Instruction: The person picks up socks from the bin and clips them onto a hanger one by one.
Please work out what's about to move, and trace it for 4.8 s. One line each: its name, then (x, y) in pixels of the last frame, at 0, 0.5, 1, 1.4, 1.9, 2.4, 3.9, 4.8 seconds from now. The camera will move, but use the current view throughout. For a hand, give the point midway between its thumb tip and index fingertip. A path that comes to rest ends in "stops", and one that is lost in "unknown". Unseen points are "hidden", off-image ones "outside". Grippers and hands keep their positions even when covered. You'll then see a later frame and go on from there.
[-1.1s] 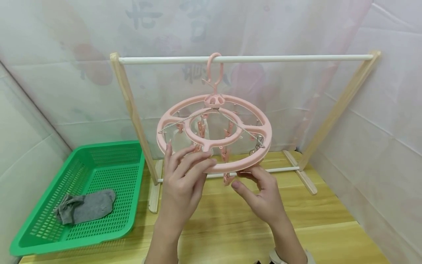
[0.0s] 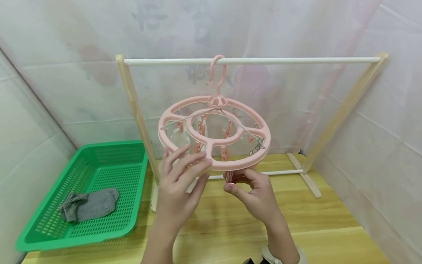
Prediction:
gray ankle sock: (92, 205) (92, 205) (92, 205) (92, 205) (97, 205) hidden (127, 190) (168, 213)
left hand: (213, 169) (111, 177) (84, 193) (74, 201) (85, 207) unknown

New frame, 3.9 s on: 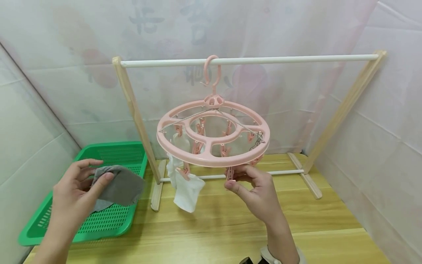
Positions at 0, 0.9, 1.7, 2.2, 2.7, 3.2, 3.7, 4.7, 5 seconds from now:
gray ankle sock: (119, 186) (154, 208) (189, 199) (202, 191) (216, 195) (223, 191) (222, 194) (220, 199) (222, 203)
left hand: (112, 170) (157, 179) (195, 188) (213, 184) (230, 188) (232, 187) (233, 187) (225, 183) (222, 180)
right hand: (233, 180) (232, 180) (235, 177) (243, 172) (245, 173) (243, 175) (243, 175) (237, 176) (232, 180)

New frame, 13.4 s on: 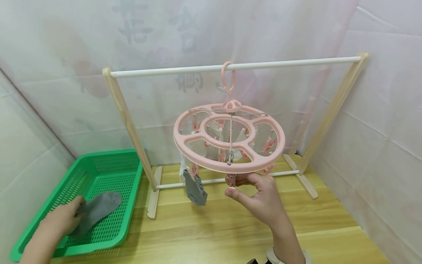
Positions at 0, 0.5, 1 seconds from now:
gray ankle sock: (96, 210) (112, 205) (128, 198)
left hand: (90, 215) (110, 195) (136, 188)

